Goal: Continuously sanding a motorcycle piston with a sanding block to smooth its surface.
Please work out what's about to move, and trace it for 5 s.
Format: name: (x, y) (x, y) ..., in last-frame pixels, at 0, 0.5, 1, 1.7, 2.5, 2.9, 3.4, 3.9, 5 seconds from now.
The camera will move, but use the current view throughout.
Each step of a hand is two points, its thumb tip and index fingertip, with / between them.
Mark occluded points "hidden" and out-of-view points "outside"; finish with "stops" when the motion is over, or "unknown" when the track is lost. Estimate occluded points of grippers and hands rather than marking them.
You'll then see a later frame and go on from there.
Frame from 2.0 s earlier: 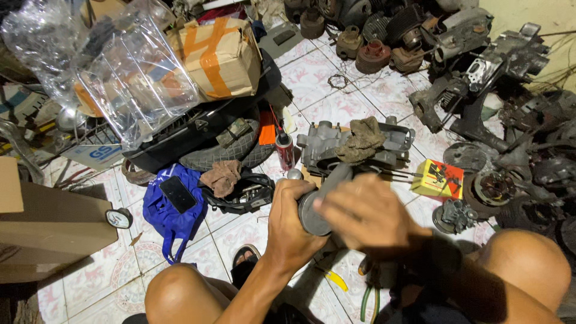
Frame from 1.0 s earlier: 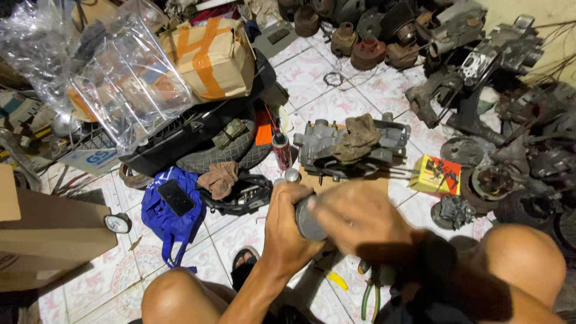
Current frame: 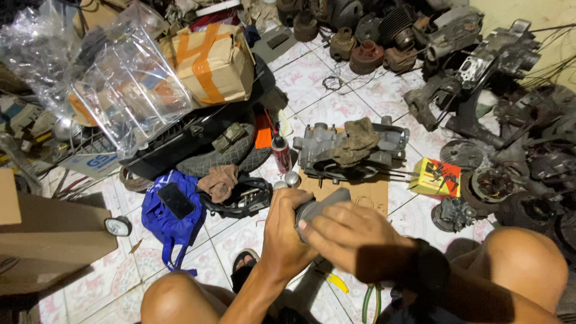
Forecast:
gray sanding block: (328, 204) (326, 202) (328, 202) (328, 204) (329, 201) (327, 206) (327, 207) (328, 209) (359, 184)
right hand: (318, 236)/(307, 219) (319, 230)/(308, 220) (319, 232)/(308, 221) (321, 232)/(310, 219) (320, 230)/(308, 218) (318, 237)/(306, 222) (319, 237)/(306, 221) (320, 240)/(307, 224) (356, 185)/(350, 175)

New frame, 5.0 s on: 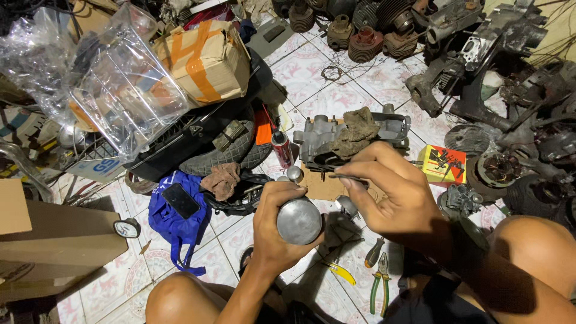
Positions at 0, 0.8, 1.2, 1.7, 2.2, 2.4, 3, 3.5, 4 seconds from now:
silver metal piston: (299, 221) (302, 200) (315, 212) (301, 213) (292, 209) (288, 207) (294, 211) (291, 205) (289, 207)
gray sanding block: (349, 178) (355, 177) (347, 189) (338, 203) (340, 194) (342, 191) (324, 213) (331, 204) (316, 206)
left hand: (328, 224)/(300, 190) (314, 213)/(332, 212) (335, 230)/(312, 182) (326, 221)/(300, 185) (319, 216)/(294, 185) (316, 215)/(288, 183) (315, 224)/(295, 184) (314, 218)/(290, 178) (292, 226)/(282, 185)
right hand: (347, 179)/(340, 170) (350, 169)/(345, 163) (342, 186)/(335, 180) (333, 195)/(327, 189) (329, 198)/(325, 185) (330, 193)/(329, 188) (345, 252)/(314, 209) (329, 213)/(328, 197) (319, 223)/(315, 206)

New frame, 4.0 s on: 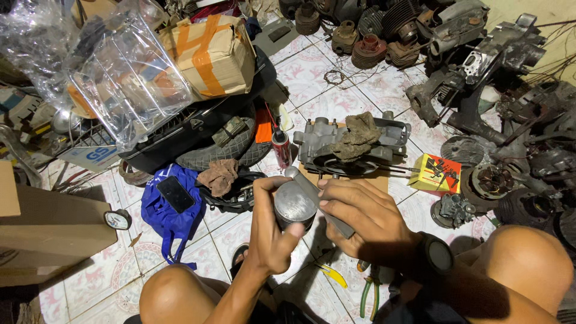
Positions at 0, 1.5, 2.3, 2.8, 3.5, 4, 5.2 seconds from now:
silver metal piston: (295, 203) (291, 207) (289, 215) (285, 213) (285, 211) (285, 209) (291, 212)
gray sanding block: (322, 204) (308, 199) (305, 206) (303, 206) (304, 207) (301, 204) (306, 202)
left hand: (298, 222)/(288, 182) (259, 197)/(286, 194) (258, 201)/(287, 197) (258, 202)/(285, 193) (256, 204)/(282, 186) (256, 205)/(279, 186) (265, 200)/(291, 191)
right hand: (325, 221)/(321, 204) (325, 240)/(306, 221) (325, 235)/(308, 228) (324, 241)/(304, 230) (321, 242)/(303, 238) (321, 247)/(308, 232) (329, 238)/(310, 228)

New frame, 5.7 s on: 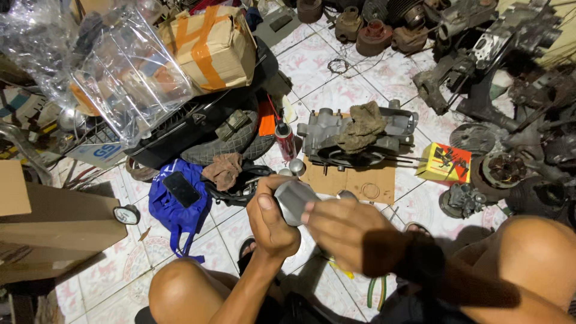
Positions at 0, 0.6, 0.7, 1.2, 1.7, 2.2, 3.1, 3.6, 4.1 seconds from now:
silver metal piston: (291, 205) (290, 203) (288, 205) (288, 204) (290, 205) (286, 198) (317, 234) (309, 254) (304, 259)
gray sanding block: (305, 202) (308, 192) (302, 202) (305, 200) (307, 197) (338, 186) (375, 207) (364, 231) (331, 255)
left hand: (263, 196)/(294, 183) (262, 199)/(290, 184) (262, 201)/(291, 185) (262, 201)/(287, 181) (260, 201)/(287, 181) (260, 214)/(281, 176) (340, 250)/(308, 207) (299, 265)/(305, 232) (275, 261)/(306, 235)
right hand: (329, 237)/(309, 226) (326, 236)/(310, 225) (324, 240)/(308, 231) (325, 241)/(310, 226) (322, 238)/(310, 225) (340, 188)/(335, 183) (371, 207)/(367, 200) (355, 237)/(346, 242) (337, 260)/(339, 247)

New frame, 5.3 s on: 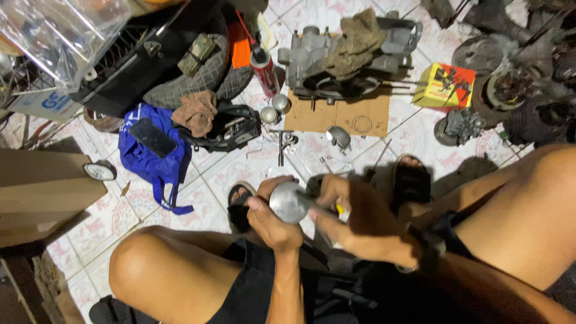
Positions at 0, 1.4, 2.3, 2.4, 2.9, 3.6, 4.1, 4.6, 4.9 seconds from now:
gray sanding block: (318, 207) (324, 203) (321, 207) (319, 215) (323, 204) (328, 203) (323, 208) (320, 219) (324, 207)

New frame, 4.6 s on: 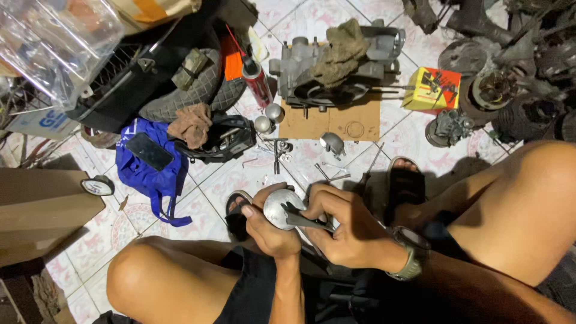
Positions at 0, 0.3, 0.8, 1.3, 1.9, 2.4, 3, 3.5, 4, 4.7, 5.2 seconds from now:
silver metal piston: (283, 209) (284, 205) (282, 206) (292, 201) (290, 205) (290, 206) (286, 209) (285, 208) (286, 209) (285, 208) (294, 213)
gray sanding block: (309, 221) (312, 210) (315, 206) (315, 204) (320, 207) (319, 208) (311, 219) (317, 210) (324, 198) (329, 190) (326, 186)
left hand: (244, 206)/(286, 186) (246, 205)/(285, 184) (245, 208)/(284, 185) (255, 200)/(293, 177) (255, 206)/(287, 186) (256, 209)/(286, 189) (252, 212)/(280, 190) (250, 213)/(279, 190) (250, 218)/(279, 195) (314, 204)/(280, 178) (285, 196)/(299, 190)
right hand: (303, 217)/(310, 213) (302, 218)/(310, 214) (308, 214)/(315, 211) (313, 211)/(317, 202) (312, 216)/(318, 211) (309, 218)/(319, 215) (304, 222)/(312, 218) (306, 219)/(311, 216) (315, 204)/(319, 202) (321, 186)/(320, 181) (319, 183)/(316, 181)

